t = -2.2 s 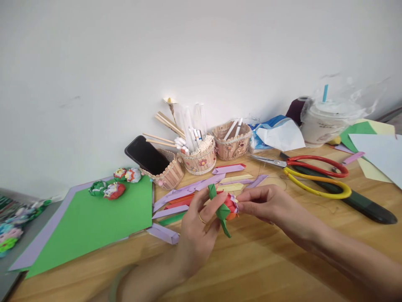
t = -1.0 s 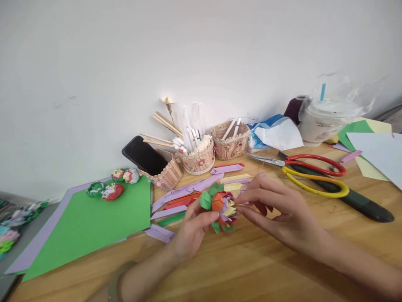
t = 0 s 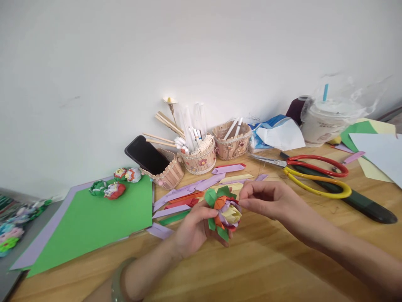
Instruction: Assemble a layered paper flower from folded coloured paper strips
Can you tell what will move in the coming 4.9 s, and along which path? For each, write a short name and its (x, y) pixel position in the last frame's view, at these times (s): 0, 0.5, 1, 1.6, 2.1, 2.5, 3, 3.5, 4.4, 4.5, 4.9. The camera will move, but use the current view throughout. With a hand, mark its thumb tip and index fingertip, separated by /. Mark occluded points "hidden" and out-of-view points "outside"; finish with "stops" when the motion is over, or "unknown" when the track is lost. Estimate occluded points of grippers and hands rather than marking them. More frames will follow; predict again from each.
multicoloured paper flower: (224, 211) (223, 207) (220, 202) (222, 203) (222, 205) (225, 206) stops
left hand: (219, 211)/(229, 207) (220, 208)/(226, 200) (227, 214)/(215, 184) (219, 215)/(215, 190) (218, 218)/(214, 192) (227, 222)/(216, 191) (227, 221)/(216, 190) (227, 221)/(218, 192) (221, 217)/(218, 191) (221, 217)/(219, 192) (223, 219)/(221, 194)
right hand: (236, 201)/(244, 210) (240, 197)/(244, 211) (236, 202)/(235, 210) (241, 205)/(235, 210) (233, 212)/(231, 220) (242, 209)/(238, 220) (243, 209)/(239, 220) (240, 207)/(236, 219) (234, 208)/(231, 218) (236, 207)/(233, 219) (235, 212)/(235, 219)

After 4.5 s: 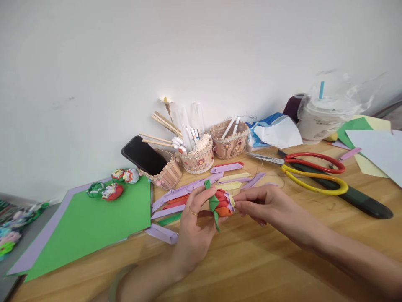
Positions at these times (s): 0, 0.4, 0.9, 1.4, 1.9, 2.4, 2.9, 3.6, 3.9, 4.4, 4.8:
left hand: (219, 216)/(216, 191) (221, 218)/(219, 193) (222, 216)/(216, 190) (224, 209)/(207, 182) (224, 208)/(207, 181) (212, 198)/(219, 195) (217, 197)/(219, 196) (222, 200)/(221, 197) stops
right hand: (234, 206)/(231, 218) (233, 211)/(233, 218) (229, 209)/(235, 215) (241, 194)/(234, 200) (244, 206)/(232, 203) (242, 197)/(234, 201) (236, 204)/(230, 209) (239, 204)/(233, 211) (239, 205)/(233, 211) (233, 204)/(232, 217) (231, 206)/(231, 216)

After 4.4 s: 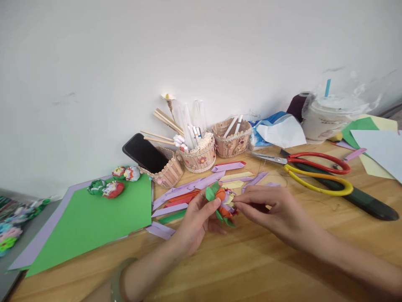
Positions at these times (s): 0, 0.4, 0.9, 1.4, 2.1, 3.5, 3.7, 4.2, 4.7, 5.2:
multicoloured paper flower: (222, 203) (223, 203) (223, 203) (226, 206) (226, 206) (221, 211) (224, 208) (221, 202) (221, 212) (221, 212)
left hand: (223, 198)/(221, 196) (224, 199)/(221, 196) (223, 198)/(222, 196) (226, 203)/(224, 196) (227, 203)/(222, 194) (205, 188)/(227, 189) (226, 232)/(228, 195) (222, 210)/(225, 194) (230, 226)/(227, 203) (228, 217)/(223, 204)
right hand: (235, 203)/(234, 217) (233, 205)/(233, 215) (235, 205)/(237, 220) (230, 215)/(236, 217) (233, 208)/(239, 217) (239, 214)/(233, 211) (239, 208)/(239, 210) (235, 209)/(238, 215) (236, 209)/(235, 215) (235, 210)/(236, 218)

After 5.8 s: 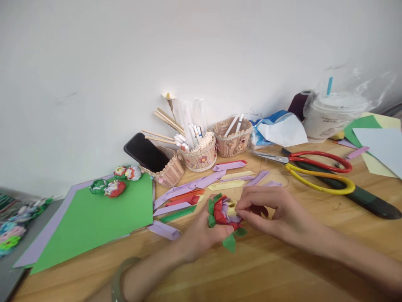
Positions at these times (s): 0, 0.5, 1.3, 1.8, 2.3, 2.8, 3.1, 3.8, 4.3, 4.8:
multicoloured paper flower: (224, 215) (222, 209) (222, 208) (221, 208) (223, 209) (222, 208) (224, 211) (223, 211) (218, 203) (218, 202)
left hand: (236, 229)/(232, 207) (228, 226)/(216, 182) (227, 224)/(219, 185) (224, 223)/(216, 186) (225, 224)/(218, 188) (225, 224)/(218, 188) (225, 227)/(221, 190) (225, 227)/(221, 190) (228, 216)/(212, 182) (229, 215)/(213, 181)
right hand: (238, 212)/(240, 225) (237, 209)/(238, 217) (239, 208)/(236, 215) (237, 208)/(234, 216) (232, 213)/(237, 220) (235, 211)/(235, 219) (235, 213)/(240, 221) (235, 213)/(241, 220) (241, 201)/(233, 203) (243, 209)/(230, 207)

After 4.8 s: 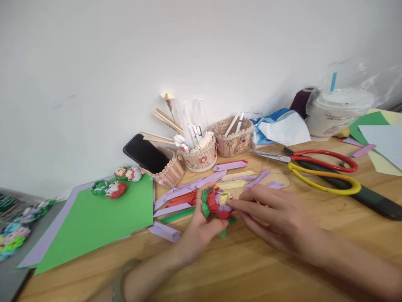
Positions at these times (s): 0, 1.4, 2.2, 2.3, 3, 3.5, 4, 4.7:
multicoloured paper flower: (218, 204) (219, 208) (224, 211) (224, 211) (223, 212) stops
left hand: (229, 217)/(213, 181) (226, 221)/(218, 189) (226, 223)/(225, 192) (225, 223)/(224, 192) (224, 223)/(223, 192) (225, 226)/(226, 194) (224, 226)/(221, 191) (226, 226)/(223, 194)
right hand: (243, 211)/(230, 208) (237, 208)/(232, 215) (244, 207)/(238, 215) (243, 208)/(238, 215) (237, 213)/(231, 224) (239, 211)/(236, 221) (234, 213)/(235, 221) (244, 212)/(238, 222)

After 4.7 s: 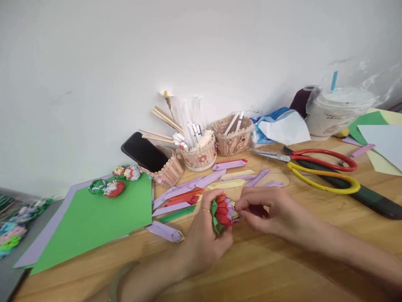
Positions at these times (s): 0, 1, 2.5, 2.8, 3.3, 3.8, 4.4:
left hand: (226, 225)/(223, 193) (226, 230)/(225, 195) (224, 226)/(224, 193) (224, 227)/(225, 194) (224, 224)/(222, 192) (225, 230)/(231, 199) (225, 227)/(228, 196)
right hand: (244, 211)/(237, 221) (243, 214)/(236, 222) (232, 217)/(230, 225) (233, 218)/(235, 226) (233, 213)/(231, 224) (236, 224)/(242, 230) (237, 215)/(239, 225)

